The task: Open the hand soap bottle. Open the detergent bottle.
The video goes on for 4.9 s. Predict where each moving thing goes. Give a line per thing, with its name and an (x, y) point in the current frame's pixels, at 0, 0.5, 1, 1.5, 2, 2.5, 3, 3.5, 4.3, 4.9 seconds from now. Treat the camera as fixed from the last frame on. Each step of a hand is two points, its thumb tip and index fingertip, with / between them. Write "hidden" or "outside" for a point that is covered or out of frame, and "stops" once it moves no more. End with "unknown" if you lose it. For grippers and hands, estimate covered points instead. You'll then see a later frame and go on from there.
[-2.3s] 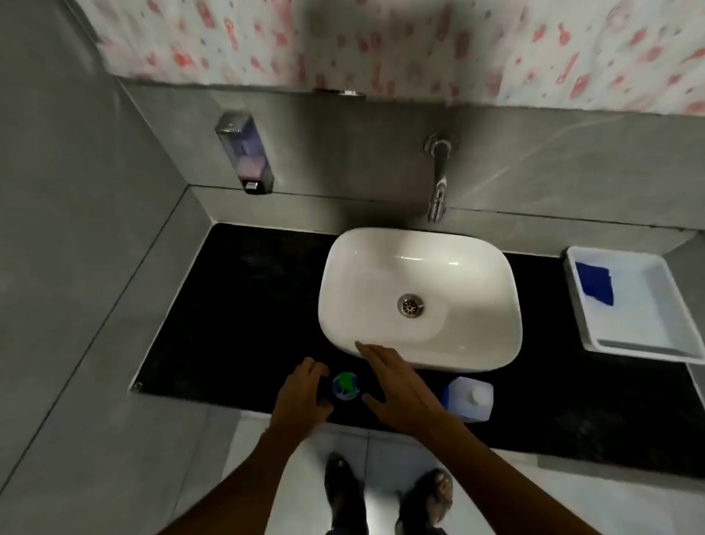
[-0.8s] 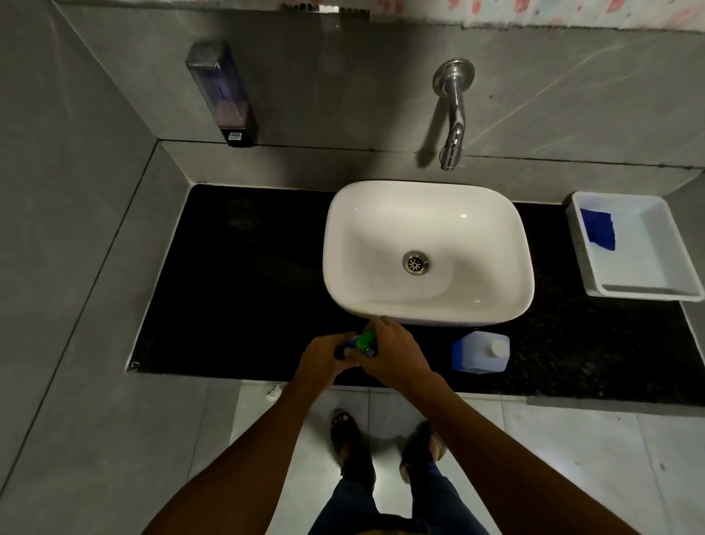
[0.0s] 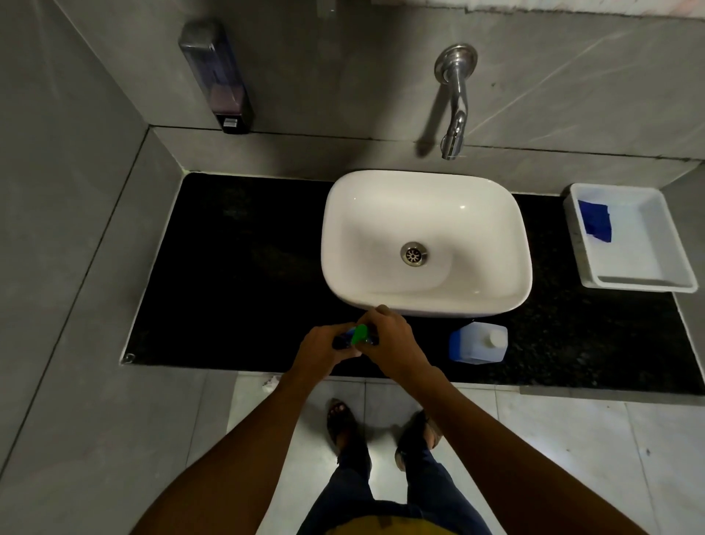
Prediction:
green pump top with tube: (360, 334) (373, 318) (442, 331) (417, 346) (419, 343) (428, 344) stops
translucent white detergent bottle: (478, 343) (478, 343) (478, 343) (478, 343) (478, 343) (502, 346) (498, 346) (501, 344) (500, 346) (509, 343)
small white screw cap: (497, 340) (497, 340) (497, 340) (497, 340) (497, 340) (497, 339) (497, 338) (500, 340) (498, 340) (534, 328)
left hand: (361, 353)/(357, 328) (363, 353)/(357, 331) (360, 353)/(355, 327) (360, 353)/(355, 329) (344, 373)/(330, 380) (502, 380)/(473, 332) (504, 363)/(478, 324) (505, 361)/(482, 325) (504, 362)/(481, 324) (509, 364)/(488, 323)
right hand: (355, 342)/(361, 324) (369, 330)/(367, 311) (434, 343)/(437, 324) (422, 348)/(415, 334) (422, 348)/(416, 327) (505, 337)/(514, 322) (492, 341)/(491, 326) (494, 346)/(495, 321) (503, 347)/(494, 325) (534, 336)/(538, 319)

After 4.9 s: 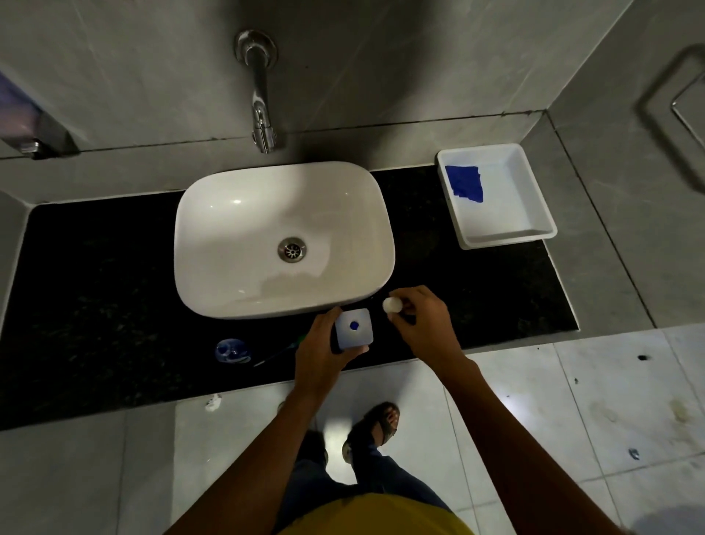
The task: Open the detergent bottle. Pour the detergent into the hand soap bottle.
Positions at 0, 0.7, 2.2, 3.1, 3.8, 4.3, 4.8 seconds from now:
blue hand soap bottle: (232, 352) (232, 352) (224, 338) (269, 206) (255, 164) (253, 153) (252, 151)
translucent white detergent bottle: (354, 329) (357, 316) (251, 298) (300, 131) (263, 98) (260, 78) (248, 66)
small white screw cap: (392, 306) (388, 331) hidden (380, 335) stops
left hand: (369, 347)/(346, 310) (366, 348)/(340, 313) (241, 347)/(224, 330) (281, 201)/(262, 196) (273, 179)/(255, 161) (272, 163)/(253, 141) (269, 164)/(248, 140)
right hand: (391, 314)/(394, 296) (388, 341)/(390, 317) (300, 316)/(322, 280) (315, 174)/(323, 121) (305, 146)/(294, 82) (293, 133)/(287, 59) (276, 122)/(280, 47)

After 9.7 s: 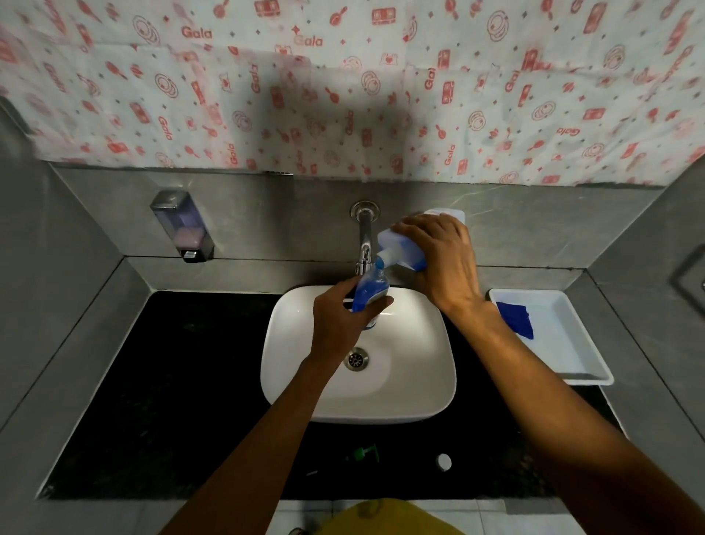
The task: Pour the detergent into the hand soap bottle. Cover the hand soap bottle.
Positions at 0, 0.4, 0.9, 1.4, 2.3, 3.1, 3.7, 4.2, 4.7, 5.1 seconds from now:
blue hand soap bottle: (370, 289) (369, 289) (368, 289) (368, 290) (323, 431) (290, 446) stops
green pump top with tube: (361, 453) (361, 453) (361, 453) (361, 453) (361, 453) (361, 453) (361, 453) (361, 453) (356, 465) (351, 477)
translucent white detergent bottle: (408, 246) (407, 247) (406, 247) (405, 255) (392, 429) (412, 449) stops
left hand: (381, 299)/(363, 279) (379, 299)/(363, 279) (379, 299)/(363, 279) (380, 301)/(364, 281) (337, 454)/(332, 422) (299, 470)/(298, 440) (296, 471)/(289, 438) (297, 479)/(283, 438) (297, 463)/(288, 437) (296, 460)/(287, 435)
right hand: (394, 268)/(400, 228) (395, 270)/(401, 229) (395, 268)/(400, 230) (392, 272)/(402, 235) (374, 454)/(400, 413) (400, 476)/(418, 436) (411, 477)/(424, 436) (385, 523)/(398, 500) (359, 468)/(349, 450) (342, 491)/(344, 469)

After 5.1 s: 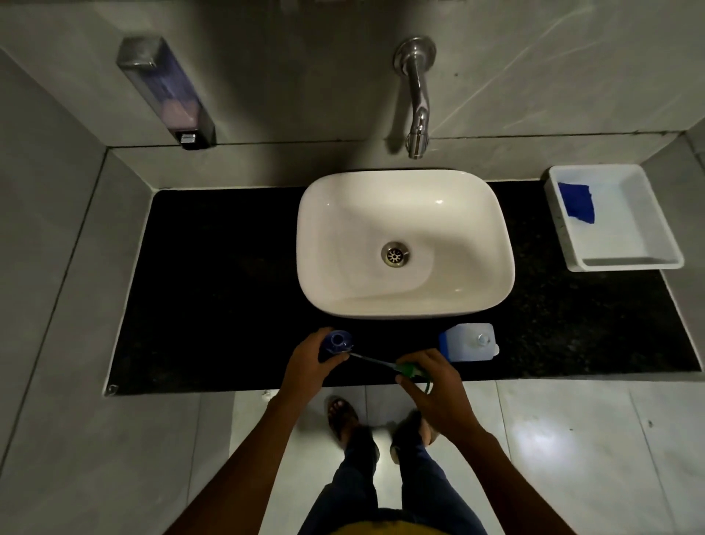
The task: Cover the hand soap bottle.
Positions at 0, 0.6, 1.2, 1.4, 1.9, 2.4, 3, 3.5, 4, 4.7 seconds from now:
green pump top with tube: (408, 370) (397, 355) (347, 336) (336, 342) (336, 341) (338, 338) (335, 334) (336, 333) (334, 336) (332, 340)
right hand: (399, 382)/(399, 363) (386, 367)/(384, 346) (342, 347)/(339, 326) (343, 346)/(333, 333) (334, 348)/(338, 334) (341, 353)/(348, 310) (325, 347)/(342, 332) (338, 347)/(338, 328) (343, 347)/(330, 306) (326, 344)/(353, 355)

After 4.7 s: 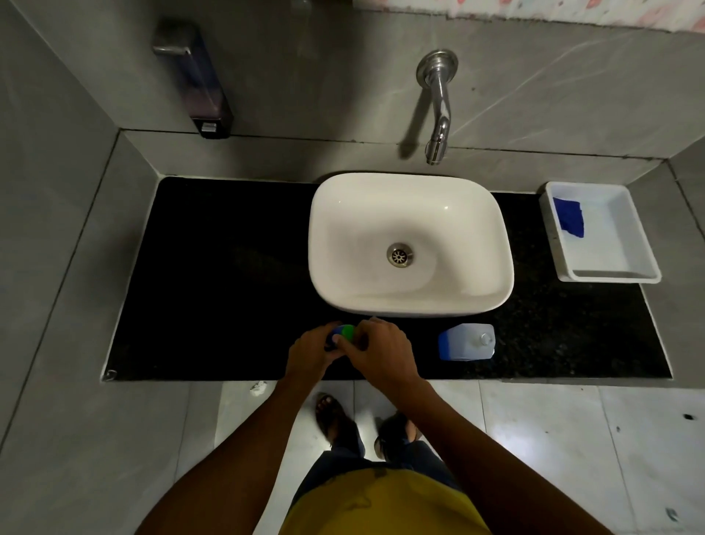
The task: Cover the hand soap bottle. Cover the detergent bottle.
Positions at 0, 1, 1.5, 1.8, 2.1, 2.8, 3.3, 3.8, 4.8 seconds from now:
blue hand soap bottle: (335, 338) (339, 343) (237, 316) (220, 296) stops
green pump top with tube: (347, 332) (346, 342) (229, 306) (211, 286) stops
left hand: (348, 345)/(343, 324) (354, 353)/(343, 328) (251, 320)/(234, 310) (232, 299)/(216, 288) (232, 303)/(218, 283) (288, 368)/(283, 364) (400, 366)/(395, 358) (486, 363)/(453, 325) (483, 360)/(464, 331)
right hand: (338, 336)/(363, 348) (376, 332)/(384, 349) (287, 336)/(290, 310) (270, 315)/(275, 283) (271, 318)/(276, 283) (310, 343)/(308, 315) (434, 401)/(429, 376) (492, 364)/(487, 337) (485, 349)/(487, 329)

